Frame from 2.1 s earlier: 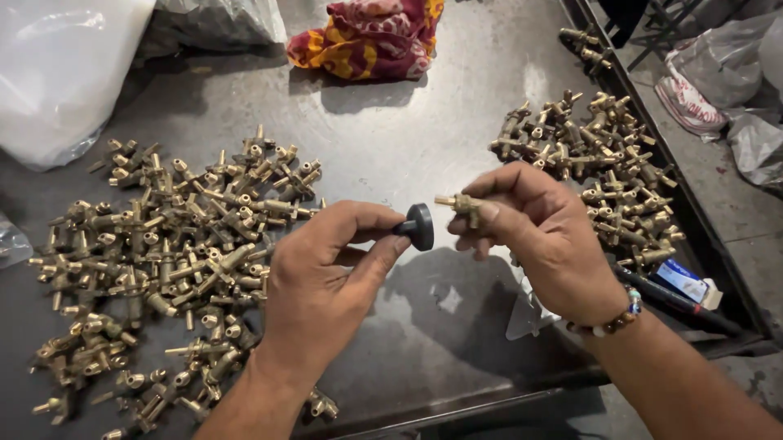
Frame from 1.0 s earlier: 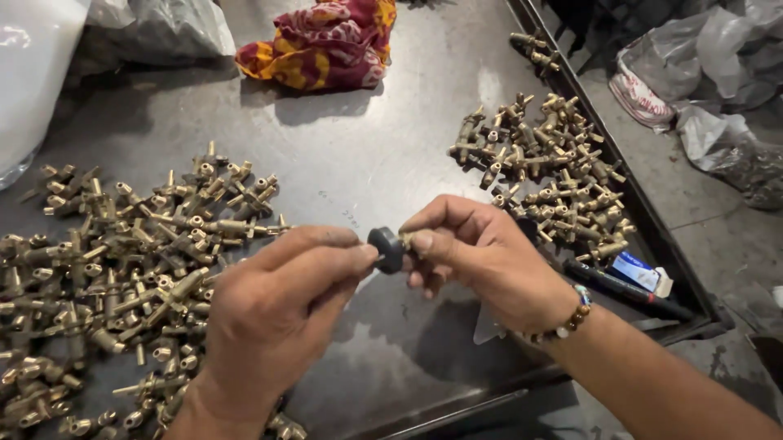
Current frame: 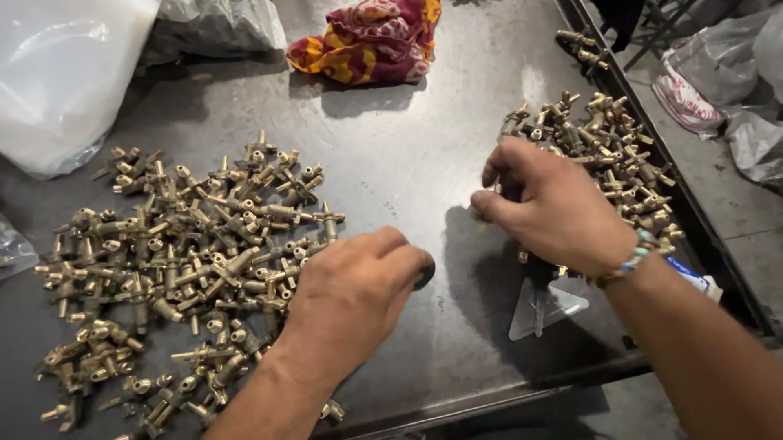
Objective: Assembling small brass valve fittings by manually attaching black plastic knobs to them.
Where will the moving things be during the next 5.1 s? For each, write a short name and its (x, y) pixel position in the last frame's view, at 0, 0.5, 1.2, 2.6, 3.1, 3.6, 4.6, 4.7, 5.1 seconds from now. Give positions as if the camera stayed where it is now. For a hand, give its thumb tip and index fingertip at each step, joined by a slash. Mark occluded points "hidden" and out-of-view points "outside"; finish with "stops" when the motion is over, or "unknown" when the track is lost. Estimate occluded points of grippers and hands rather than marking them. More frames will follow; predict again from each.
black plastic knob: (422, 270) (420, 224) (420, 236) (402, 232) (404, 217) (409, 221) (413, 234) (401, 218) (453, 268)
brass valve fitting: (495, 193) (449, 211) (445, 236) (387, 276) stops
brass valve fitting: hidden hidden hidden (504, 158) (442, 202) (437, 216) (432, 231) (430, 212) hidden
left hand: (421, 282)/(421, 271) (405, 235)/(394, 218) (410, 245)/(402, 225) (391, 250)/(386, 230) (396, 229)/(388, 211) (393, 234)/(390, 213) (401, 255)/(402, 234) (394, 242)/(389, 224) (432, 273)/(432, 252)
right hand: (474, 198)/(489, 190) (470, 206)/(458, 212) (454, 248)/(440, 232) (493, 172)/(501, 159) (462, 181)/(451, 197) (447, 196)/(451, 221) (439, 218)/(437, 250) (445, 213)/(439, 238) (537, 200)/(524, 172)

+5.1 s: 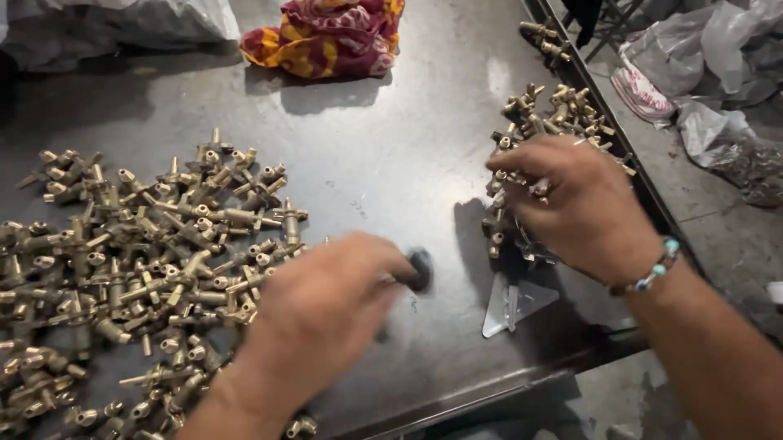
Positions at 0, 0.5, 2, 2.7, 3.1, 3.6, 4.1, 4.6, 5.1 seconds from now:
black plastic knob: (417, 270) (378, 265) (395, 249) (356, 210) (367, 225) (396, 246) (403, 259) (398, 253) (324, 198)
brass valve fitting: hidden (496, 201) (425, 247) (450, 187) hidden hidden hidden hidden hidden
brass valve fitting: hidden hidden hidden (469, 266) (462, 270) (437, 235) (432, 256) (432, 251) (329, 275)
left hand: (396, 277)/(395, 255) (368, 277)/(360, 257) (381, 266)/(375, 241) (358, 238)/(341, 221) (353, 241)/(342, 223) (383, 263)/(377, 236) (387, 273)/(384, 252) (382, 272)/(381, 248) (318, 218)/(296, 209)
right hand: (502, 196)/(488, 167) (487, 213)/(487, 190) (431, 257)/(424, 239) (469, 198)/(451, 178) (473, 285)/(445, 264) (459, 234)/(452, 221) (442, 269)/(439, 244) (437, 260)/(434, 242) (418, 314)/(418, 227)

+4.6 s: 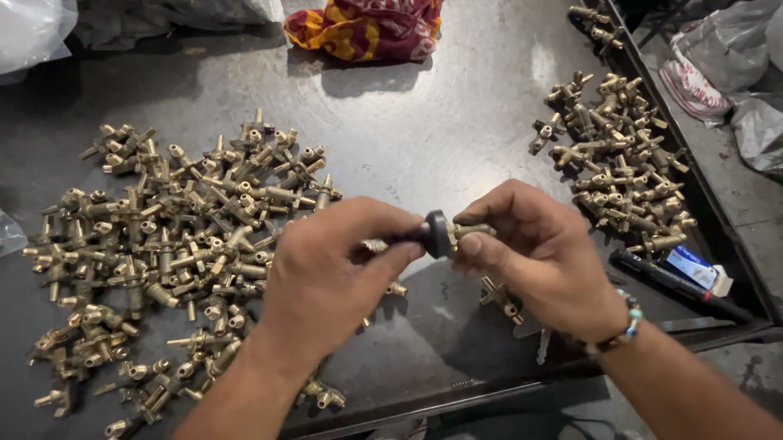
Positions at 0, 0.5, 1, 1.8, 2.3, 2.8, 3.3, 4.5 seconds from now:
black plastic knob: (433, 233) (365, 174) (427, 226) (446, 251) (461, 255) (429, 220) (449, 246) (394, 238)
brass valve fitting: (467, 233) (367, 250) hidden hidden hidden hidden hidden hidden
brass valve fitting: (502, 299) (496, 285) (492, 275) (475, 254) (485, 255) hidden hidden hidden
left hand: (417, 252)/(417, 228) (358, 193)/(338, 182) (409, 240)/(405, 218) (428, 265)/(428, 240) (440, 272)/(443, 257) (409, 233)/(402, 209) (431, 266)/(428, 245) (380, 251)/(371, 239)
right hand: (471, 243)/(469, 225) (453, 294)/(457, 207) (491, 301)/(502, 280) (479, 264)/(470, 246) (493, 250)/(480, 263) (496, 255)/(509, 174) (529, 229)/(551, 150) (488, 236)/(475, 199)

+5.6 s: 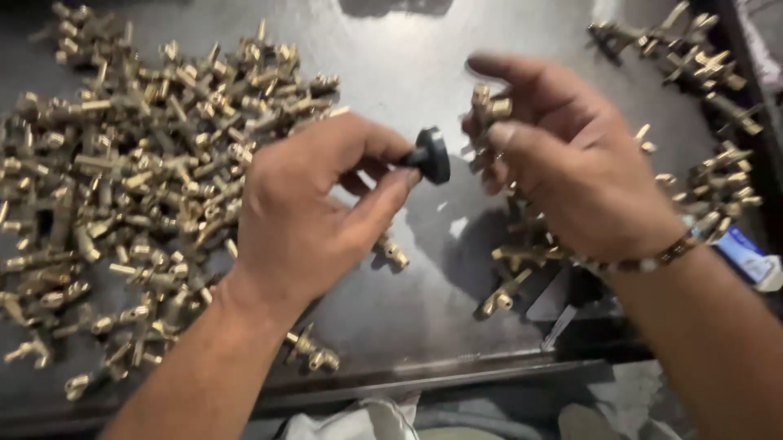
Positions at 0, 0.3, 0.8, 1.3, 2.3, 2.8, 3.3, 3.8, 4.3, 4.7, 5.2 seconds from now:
black plastic knob: (429, 155) (431, 148) (431, 152) (444, 157) (385, 104) (415, 147) (430, 153) (427, 158) (381, 102) (419, 146) (445, 167)
brass valve fitting: (485, 122) (486, 123) (491, 125) (476, 162) hidden hidden hidden hidden hidden hidden hidden
brass valve fitting: (500, 112) (500, 112) (500, 112) (500, 112) (500, 112) (498, 140) (472, 149) (482, 150) hidden hidden hidden
brass valve fitting: hidden hidden hidden hidden hidden hidden hidden hidden (561, 162) (531, 173) (480, 160)
left hand: (411, 171)/(401, 153) (411, 172)/(408, 151) (416, 172)/(409, 149) (422, 171)/(424, 143) (373, 122)/(352, 106) (398, 166)/(391, 140) (414, 173)/(408, 143) (404, 177)/(406, 153) (365, 119)/(345, 101) (399, 169)/(396, 139) (428, 190)/(428, 157)
right hand: (499, 132)/(478, 68) (491, 130)/(479, 93) (512, 121)/(513, 103) (485, 167)/(475, 152) (527, 132)/(484, 95) (488, 170)/(487, 117) (470, 179)/(451, 131) (475, 173)/(470, 142) (498, 172)/(490, 98) (504, 184)/(516, 172) (520, 129)/(495, 153)

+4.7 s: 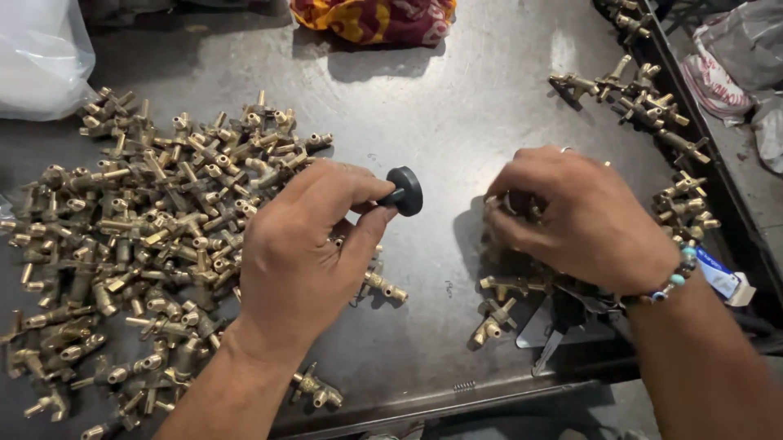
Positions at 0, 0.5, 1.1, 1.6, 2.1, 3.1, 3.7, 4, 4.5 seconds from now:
black plastic knob: (404, 192) (427, 209) (406, 208) (400, 177) (407, 187) (413, 204) (394, 174) (380, 169) (428, 207)
brass valve fitting: (511, 205) (461, 198) (440, 208) (477, 158) hidden hidden hidden hidden hidden
brass valve fitting: hidden hidden hidden (441, 202) (441, 185) (449, 206) (472, 165) hidden hidden
brass valve fitting: (508, 285) (508, 285) (508, 285) (508, 285) (508, 285) (508, 285) (508, 285) (508, 285) (490, 229)
left hand: (389, 212)/(383, 188) (414, 230)/(411, 203) (388, 222)/(389, 205) (401, 209)/(392, 195) (387, 198)/(385, 177) (394, 210)/(390, 183) (393, 198)/(381, 194) (368, 181)/(351, 170) (413, 224)/(406, 201)
right hand: (488, 217)/(497, 206) (494, 170)/(474, 191) (449, 228)/(444, 202) (502, 153)/(484, 174) (449, 198)/(451, 178) (443, 228)/(432, 200) (490, 160)/(477, 176) (486, 278)/(484, 243) (500, 203)/(491, 200)

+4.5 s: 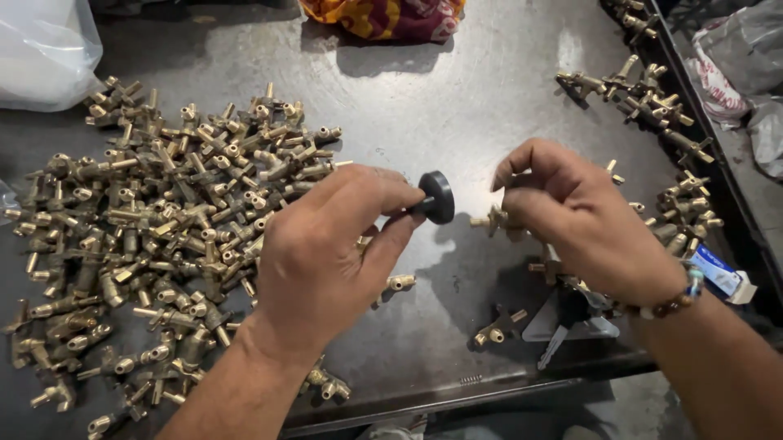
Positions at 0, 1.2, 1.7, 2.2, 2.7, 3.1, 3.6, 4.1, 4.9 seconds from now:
black plastic knob: (434, 198) (441, 215) (448, 199) (430, 184) (464, 223) (469, 231) (469, 233) (412, 178) (450, 208)
brass valve fitting: (499, 221) (474, 218) (493, 193) hidden hidden hidden hidden hidden hidden
brass valve fitting: (498, 328) (498, 328) (498, 328) (497, 328) (510, 218) (502, 231) (502, 233) hidden hidden
brass valve fitting: hidden hidden hidden (540, 203) (540, 203) (540, 203) (540, 203) (540, 203) (498, 209)
left hand: (418, 215)/(412, 191) (421, 231)/(421, 216) (436, 223)/(434, 208) (416, 201)/(404, 178) (445, 243)/(444, 215) (452, 248)/(448, 222) (451, 245)/(450, 221) (394, 193)/(379, 177) (432, 230)/(431, 202)
right hand: (505, 196)/(496, 193) (483, 209)/(469, 207) (511, 170)/(488, 201) (498, 349)/(497, 323) (529, 221)/(522, 206) (511, 240)/(505, 223) (508, 236)/(495, 227) (584, 139)/(595, 105) (513, 215)/(495, 201)

